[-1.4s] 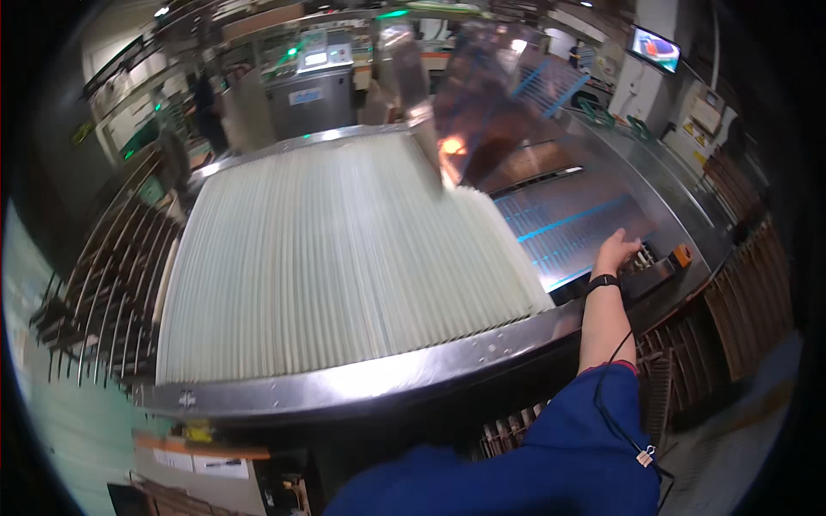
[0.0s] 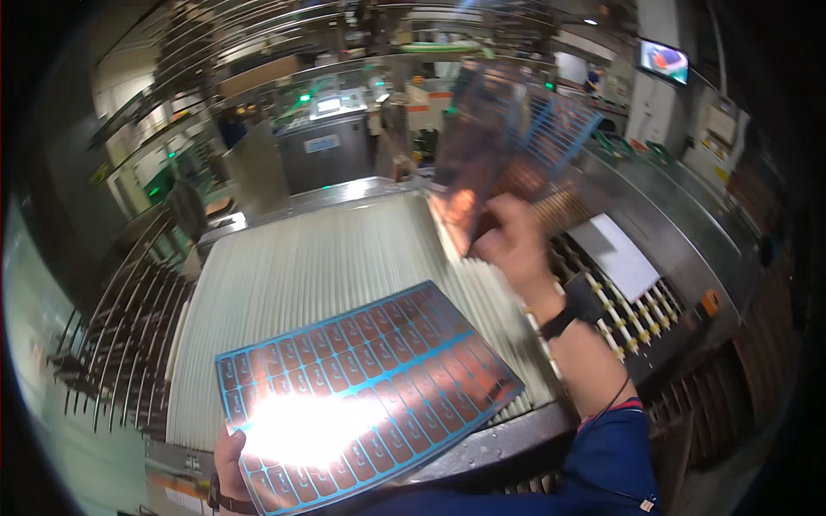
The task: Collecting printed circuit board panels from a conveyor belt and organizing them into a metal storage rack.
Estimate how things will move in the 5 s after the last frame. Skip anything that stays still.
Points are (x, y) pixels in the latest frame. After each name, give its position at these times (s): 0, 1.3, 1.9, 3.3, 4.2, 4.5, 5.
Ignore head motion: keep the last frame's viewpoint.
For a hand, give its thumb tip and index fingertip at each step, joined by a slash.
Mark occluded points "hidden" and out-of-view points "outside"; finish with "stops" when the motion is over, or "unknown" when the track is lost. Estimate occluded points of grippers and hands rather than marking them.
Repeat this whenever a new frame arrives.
stack of copper circuit panels with blue lines: (361, 393) (290, 384) (306, 354) (308, 338) (267, 195) (187, 251) (86, 462)
left hand: (238, 432)/(253, 411) (185, 433)/(205, 422) (166, 432)/(184, 422) (171, 433)/(190, 421) (212, 425)/(225, 404) (203, 420)/(215, 406) outside
right hand: (488, 249)/(498, 218) (432, 148)/(439, 146) (306, 403)/(302, 394) (358, 356)/(346, 348) (335, 258)/(333, 254) (288, 274)/(272, 239) (211, 242)/(148, 206)

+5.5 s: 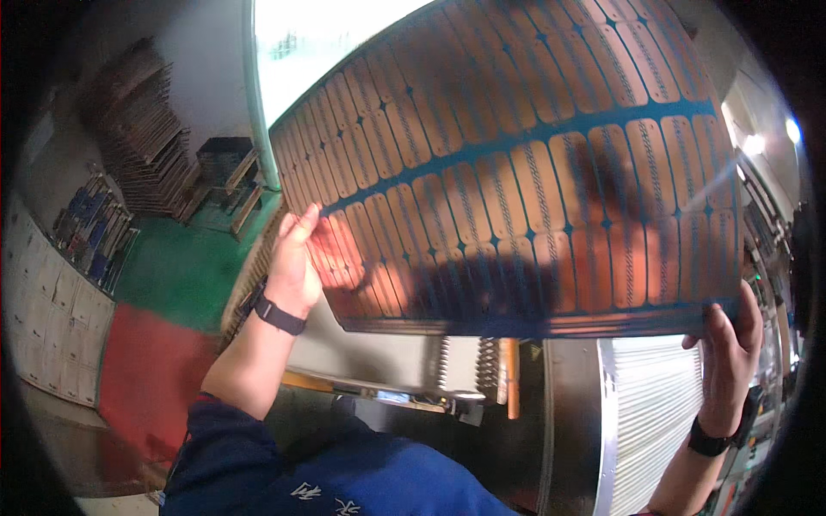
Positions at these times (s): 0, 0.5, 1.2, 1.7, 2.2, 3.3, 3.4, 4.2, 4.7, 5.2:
stack of copper circuit panels with blue lines: (510, 161) (403, 115) (401, 155) (417, 174) (409, 176) (404, 188) (400, 191) (402, 192) (407, 205) (387, 206)
left hand: (313, 207)/(311, 216) (246, 144)/(254, 131) (262, 153)/(266, 148) (249, 155)/(251, 151) (273, 158)/(275, 153) (272, 164)/(271, 159) (272, 165)/(272, 160) (268, 166)/(270, 161) (255, 175)/(259, 170) (262, 178)/(262, 168)
right hand: (712, 319)/(720, 281) (609, 222)/(615, 194) (534, 231)/(537, 219) (510, 239)/(518, 233) (521, 253)/(533, 241) (520, 260)/(531, 250) (522, 260)/(533, 252) (522, 268)/(537, 253) (510, 265)/(519, 263) (518, 272)/(522, 272)

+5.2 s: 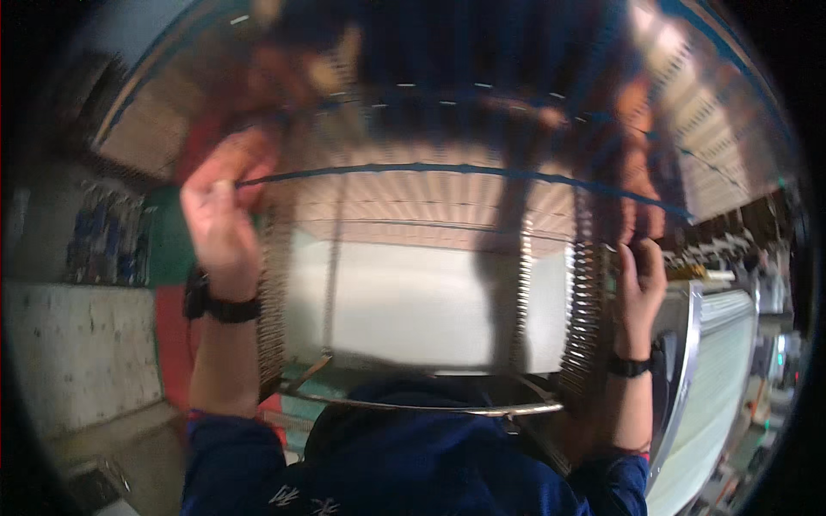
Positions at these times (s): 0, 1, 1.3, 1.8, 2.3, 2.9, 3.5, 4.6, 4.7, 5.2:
stack of copper circuit panels with blue lines: (439, 148) (441, 163) (441, 163) (441, 163) (441, 163) (441, 163) (441, 163) (407, 153) (377, 153) (191, 200)
slotted metal storage rack: (426, 312) (443, 294) (437, 298) (426, 249) (426, 249) (426, 249) (426, 249) (386, 244) (365, 239) (176, 273)
left hand: (222, 177)/(221, 155) (452, 427)/(456, 401) (487, 420)/(490, 399) (478, 364)/(477, 354) (490, 349)/(491, 344) (511, 349)/(510, 346) (489, 357)/(499, 342) (260, 269)/(256, 263) (237, 266)/(233, 261) (144, 313)/(145, 313)
right hand: (623, 247)/(629, 247) (584, 246)/(610, 218) (584, 241)/(604, 210) (526, 385)/(509, 375) (513, 376)/(509, 358) (536, 362)/(533, 359) (527, 370)/(543, 373) (596, 206)/(574, 206) (580, 192)/(558, 193) (185, 139)/(182, 145)

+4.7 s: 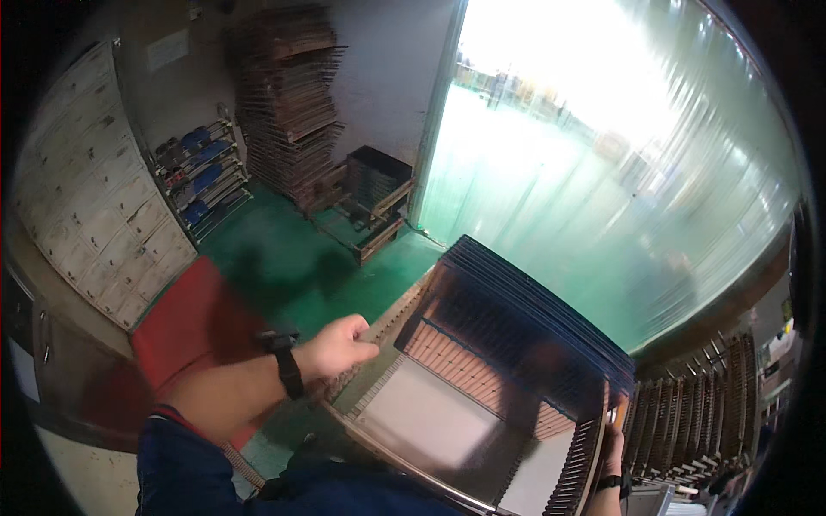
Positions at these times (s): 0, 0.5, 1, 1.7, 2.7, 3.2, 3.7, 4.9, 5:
stack of copper circuit panels with blue lines: (510, 342) (334, 252) (294, 237) (275, 219) hidden hidden hidden hidden hidden
slotted metal storage rack: (471, 393) (286, 295) (286, 258) (265, 224) (219, 202) hidden hidden hidden hidden
left hand: (371, 349)/(365, 341) (211, 281)/(210, 281) (162, 411)/(163, 417) (185, 356)/(189, 365) (187, 363)/(196, 368) (260, 367)/(266, 364) (260, 355)/(260, 352) outside outside
right hand: (608, 421)/(594, 417) (410, 231)/(400, 230) (300, 218)/(300, 222) (287, 235)/(288, 237) (233, 253)/(233, 255) (155, 305)/(156, 307) (152, 429)/(156, 435) unknown

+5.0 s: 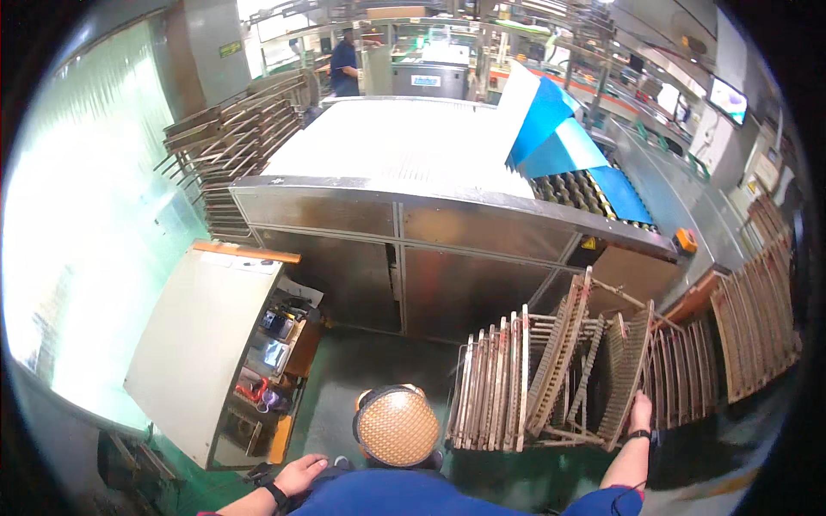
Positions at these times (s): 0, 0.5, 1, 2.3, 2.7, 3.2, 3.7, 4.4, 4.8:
slotted metal storage rack: (594, 361) (565, 360) (376, 285) (189, 331) (189, 327) (228, 208) stops
white circuit panel with blue back: (514, 110) (514, 110) (514, 110) (514, 110) (514, 110) (514, 110) (524, 119) (474, 97) (448, 95)
left hand: (322, 464)/(324, 461) (339, 439)/(336, 429) (281, 338)/(297, 326) (150, 406)/(155, 413) (141, 423)/(140, 427) (127, 328)/(121, 333) (282, 200)/(283, 191) (353, 174)/(354, 170) (360, 174)/(359, 168)
right hand: (638, 393)/(634, 395) (630, 380)/(628, 375) (503, 373)/(495, 336) (229, 274)/(222, 273) (230, 249)/(227, 244) (446, 136)/(467, 125) (528, 148)/(549, 143) (519, 124)/(519, 119) (478, 120)/(475, 112)

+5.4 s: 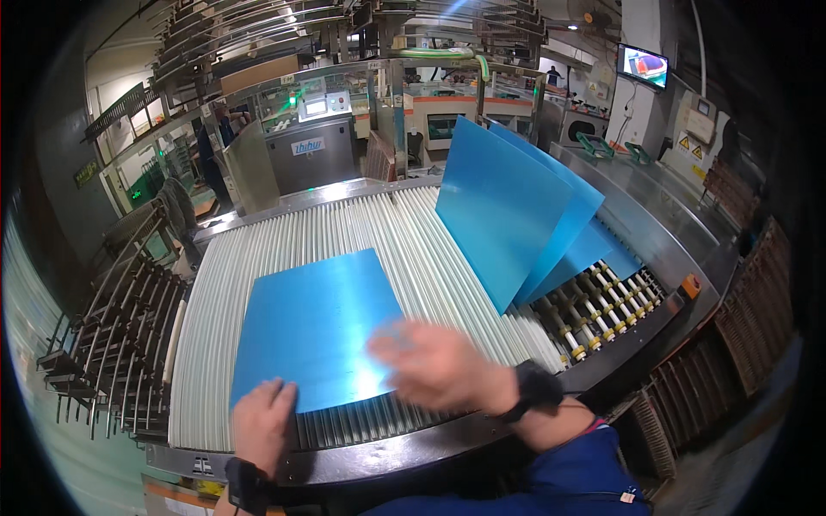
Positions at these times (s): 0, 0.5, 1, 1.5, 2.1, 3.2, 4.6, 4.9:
white circuit panel with blue back: (320, 333) (232, 314) (335, 398) (327, 442) (347, 451) (353, 438) (320, 411) (313, 408)
pair of white circuit panels with blue backs: (510, 213) (504, 204) (474, 190) (272, 354) (300, 381) (309, 378) (279, 341) (266, 342)
left hand: (278, 409)/(285, 388) (167, 409)/(169, 391) (226, 426)/(231, 416) (190, 410)/(229, 408) (217, 416)/(237, 417) (247, 438)/(241, 423) (218, 444)/(211, 417) (222, 446)/(212, 410)
right hand: (400, 374)/(388, 348) (554, 234)/(562, 220) (511, 198)/(515, 200) (396, 347)/(393, 336) (447, 363)/(435, 358) (458, 340)/(452, 332) (431, 354)/(426, 332) (431, 350)/(425, 329)

